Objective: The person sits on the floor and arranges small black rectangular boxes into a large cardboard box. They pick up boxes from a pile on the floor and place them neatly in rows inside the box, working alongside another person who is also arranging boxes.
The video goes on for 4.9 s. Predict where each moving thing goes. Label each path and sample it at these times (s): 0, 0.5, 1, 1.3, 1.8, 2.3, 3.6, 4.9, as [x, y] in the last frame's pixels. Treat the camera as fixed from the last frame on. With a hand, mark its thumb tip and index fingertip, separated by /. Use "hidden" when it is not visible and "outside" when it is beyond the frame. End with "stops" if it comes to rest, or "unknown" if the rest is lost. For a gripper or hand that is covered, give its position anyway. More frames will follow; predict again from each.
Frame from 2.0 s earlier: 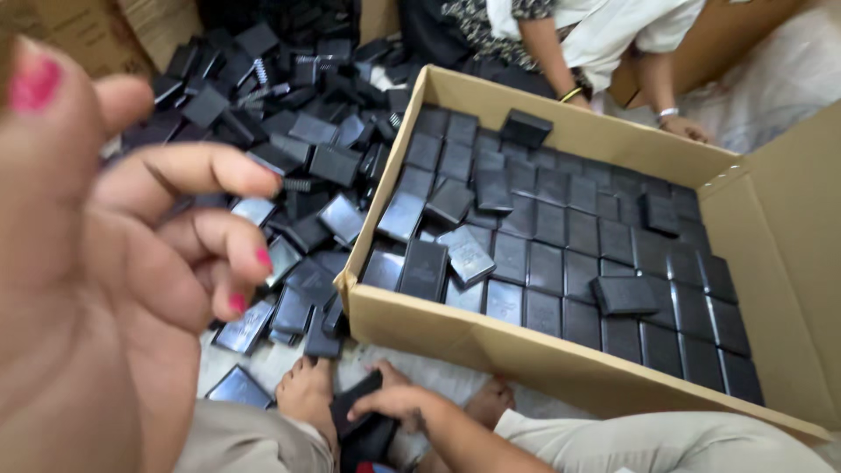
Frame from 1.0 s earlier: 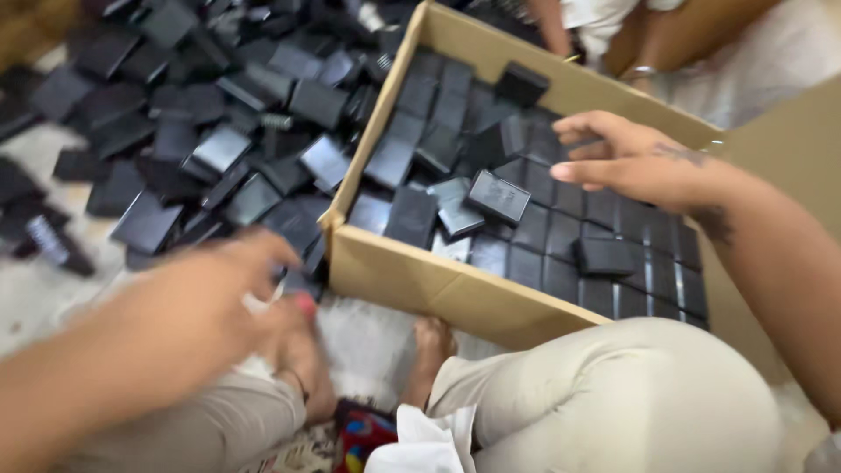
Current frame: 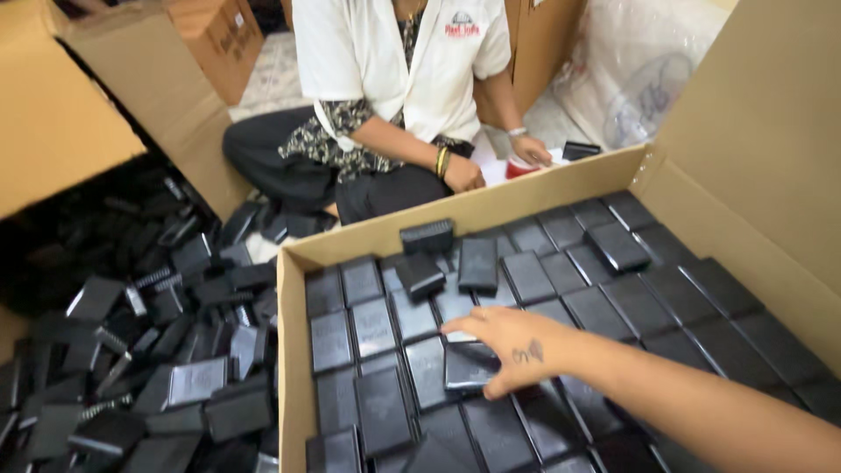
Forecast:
black plastic box: [427, 238] [422, 238] [453, 260] [489, 243] [488, 241] [473, 250] [464, 255] hidden
black plastic box: [419, 275] [419, 275] [419, 275] [429, 256] [429, 265] stops
black plastic box: [470, 364] [528, 341] [528, 341] [528, 341] [528, 341] [528, 341] [528, 341] hidden
left hand: outside/[387, 440] [460, 414]/[393, 348] [465, 422]/[399, 358] [465, 423]/[402, 356] [458, 425]/[399, 356] [439, 418]/[391, 354] [447, 427]/[398, 353] [432, 424]/[400, 364]
right hand: [492, 389]/[452, 326] [432, 264]/[424, 223] [460, 256]/[474, 247] [426, 272]/[429, 255] [438, 271]/[436, 234] [488, 287]/[493, 248] [459, 265]/[471, 237] [679, 456]/[607, 367]

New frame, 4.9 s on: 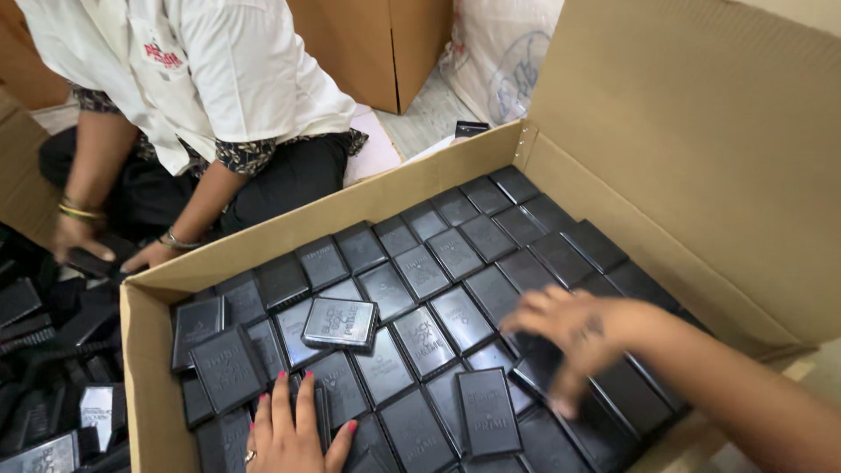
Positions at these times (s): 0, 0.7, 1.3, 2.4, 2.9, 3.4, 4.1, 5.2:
black plastic box: [339, 322] [339, 322] [339, 322] [339, 322] [339, 322] [354, 312] [407, 233] hidden
black plastic box: [488, 411] [488, 411] [533, 190] [545, 201] stops
black plastic box: hidden hidden hidden [396, 182] [441, 204] [453, 201] stops
left hand: [350, 426]/[306, 372] [354, 427]/[307, 378] [356, 423]/[316, 379] [364, 428]/[326, 364] [365, 426]/[329, 365] [362, 430]/[325, 367] [366, 435]/[329, 367] [365, 437]/[327, 366]
right hand: [574, 404]/[509, 333] [480, 277]/[492, 242] [531, 221]/[531, 192] [384, 216]/[391, 166] [434, 236]/[427, 205] [342, 310]/[327, 253] [462, 186]/[479, 167] [478, 197]/[484, 172]

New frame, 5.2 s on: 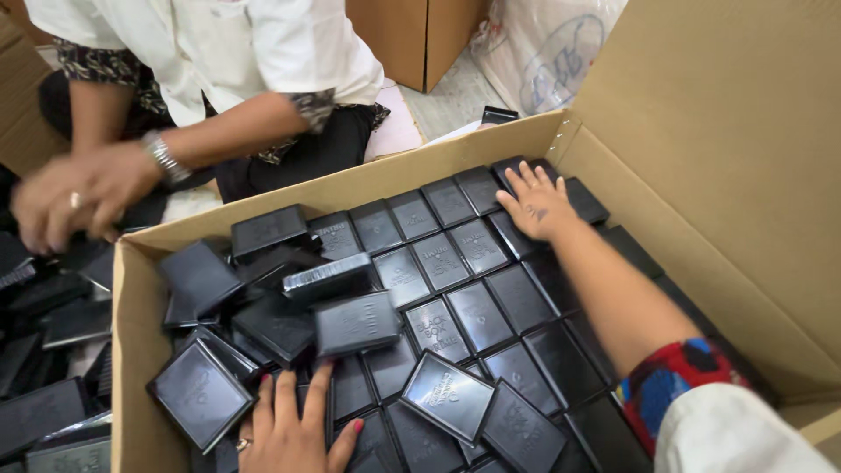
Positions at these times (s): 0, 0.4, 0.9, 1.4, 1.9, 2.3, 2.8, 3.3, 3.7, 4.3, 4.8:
black plastic box: [523, 430] [507, 441] [527, 394] [537, 171] [543, 170] [538, 183] [538, 183] hidden hidden hidden hidden
black plastic box: [448, 395] [445, 399] [428, 455] [428, 455] [428, 455] [428, 455] hidden hidden hidden hidden hidden
black plastic box: [201, 394] [201, 394] [201, 394] [201, 394] [246, 389] outside [256, 460] [255, 451] [270, 414] hidden hidden
black plastic box: hidden hidden hidden hidden hidden hidden outside outside [416, 419] [480, 393] [475, 392]
black plastic box: hidden hidden hidden hidden [448, 355] [448, 355] [448, 355] [448, 355] [448, 355] [448, 355] [482, 326]
left hand: [358, 427]/[326, 350] [355, 427]/[324, 353] [354, 427]/[323, 354] [353, 429]/[321, 358] [389, 420]/[325, 357] outside outside outside/[221, 409] [340, 432]/[242, 392] [385, 472]/[333, 400] outside/[410, 470]
right hand: [500, 189]/[509, 164] outside/[469, 387] [522, 396]/[492, 323] [522, 199]/[533, 146] [523, 181]/[537, 155] [254, 418]/[217, 399] outside/[462, 466] outside outside outside [522, 419]/[503, 376]

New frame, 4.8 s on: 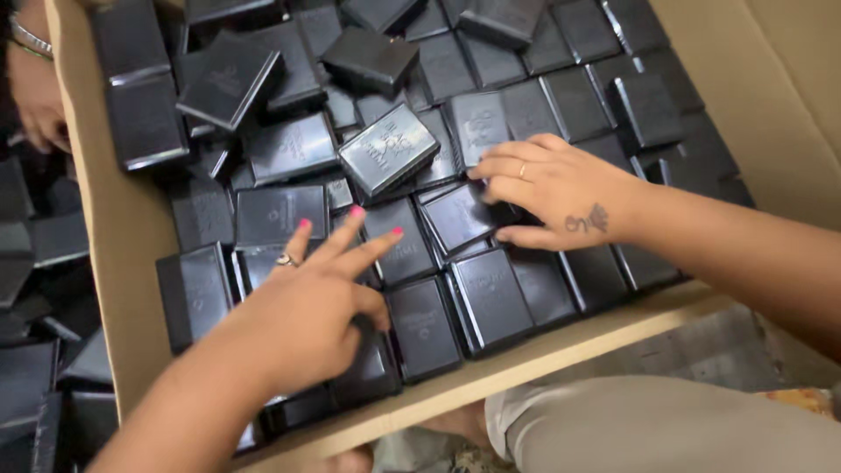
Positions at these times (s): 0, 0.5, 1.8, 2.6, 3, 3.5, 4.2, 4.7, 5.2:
black plastic box: hidden [533, 269] [610, 276] hidden hidden hidden hidden hidden hidden
black plastic box: hidden hidden hidden hidden [646, 257] [703, 222] [703, 240] stops
black plastic box: hidden hidden hidden hidden hidden [457, 204] [474, 170] [651, 161] [694, 131]
left hand: [362, 319]/[389, 275] [447, 304]/[377, 237] [622, 243]/[523, 173] [501, 146]/[455, 80] [430, 259]/[415, 169] [431, 227]/[381, 156] [375, 261]/[330, 171] [376, 250]/[357, 206] [342, 247]/[324, 201]
right hand: [506, 244]/[494, 202] [482, 179]/[480, 87] [620, 154]/[644, 94] [510, 261]/[521, 190] [621, 284]/[611, 196] [666, 207]/[718, 226] [388, 241]/[357, 164] [630, 184]/[636, 129] [676, 143]/[688, 128]

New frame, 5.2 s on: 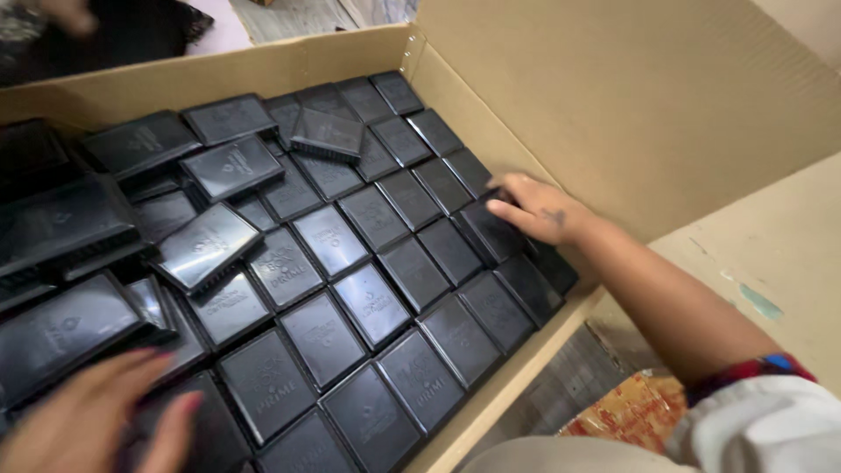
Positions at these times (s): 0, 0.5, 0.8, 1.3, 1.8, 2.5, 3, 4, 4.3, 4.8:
black plastic box: [499, 204] [477, 205] [475, 216] [519, 211] stops
black plastic box: hidden [327, 353] [327, 353] [327, 353] [461, 237] [459, 243] [459, 243] hidden hidden hidden
black plastic box: outside outside [56, 440] [59, 418] [44, 415] [340, 335] [342, 306] [329, 344] hidden hidden
black plastic box: hidden hidden hidden hidden hidden hidden [105, 295] [105, 295] [105, 295] [85, 296]
black plastic box: hidden hidden hidden hidden hidden hidden hidden [341, 188] [309, 204] [306, 208]
right hand: [490, 215]/[495, 202] [471, 224]/[465, 186] [460, 240]/[466, 194] [434, 278]/[420, 212] [397, 240]/[401, 205] [370, 292]/[368, 229] [399, 325]/[380, 288] [342, 323]/[295, 277] [246, 295]/[247, 255] [141, 364]/[60, 300]

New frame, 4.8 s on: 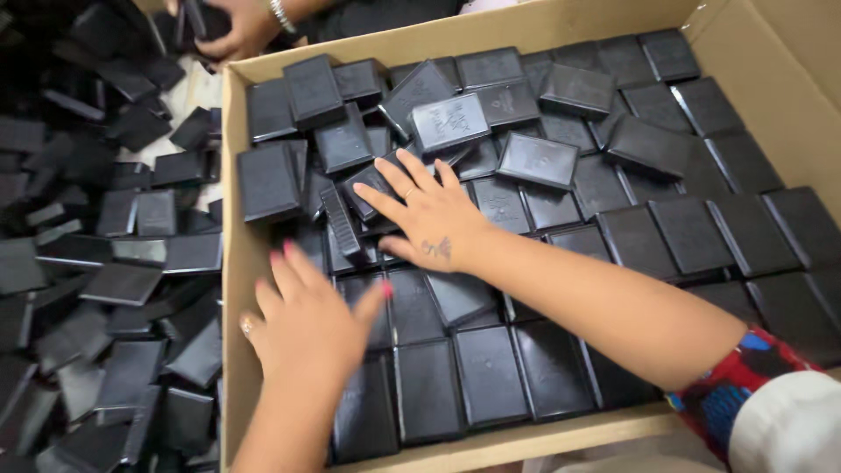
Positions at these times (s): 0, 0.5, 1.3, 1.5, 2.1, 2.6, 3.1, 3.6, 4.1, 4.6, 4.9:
black plastic box: [300, 256] [318, 271] hidden hidden hidden hidden hidden hidden hidden hidden hidden
black plastic box: [374, 188] [400, 224] [399, 210] [394, 201] [399, 219] [412, 221] [364, 230] hidden hidden hidden hidden
black plastic box: [537, 160] [537, 160] [547, 153] [590, 146] [543, 203] hidden hidden hidden hidden hidden hidden
black plastic box: hidden hidden hidden hidden [462, 187] [445, 181] [432, 230] [448, 222] hidden hidden hidden
left hand: [383, 299]/[296, 243] [351, 293]/[323, 278] [445, 219]/[396, 166] [435, 226]/[402, 185] [391, 249]/[344, 205] [461, 241]/[392, 192] [387, 242]/[331, 186] [344, 185]/[298, 122] [519, 224]/[479, 148] [471, 232]/[437, 132] [569, 236]/[520, 144]
right hand: [387, 247]/[362, 187] [413, 259]/[414, 217] [497, 170]/[501, 112] [586, 147]/[601, 105] [393, 292]/[393, 229] [484, 196]/[481, 161] [443, 247]/[415, 193] [414, 174]/[416, 133] [551, 200]/[541, 159] [505, 172]/[497, 137] [537, 173]/[543, 131]

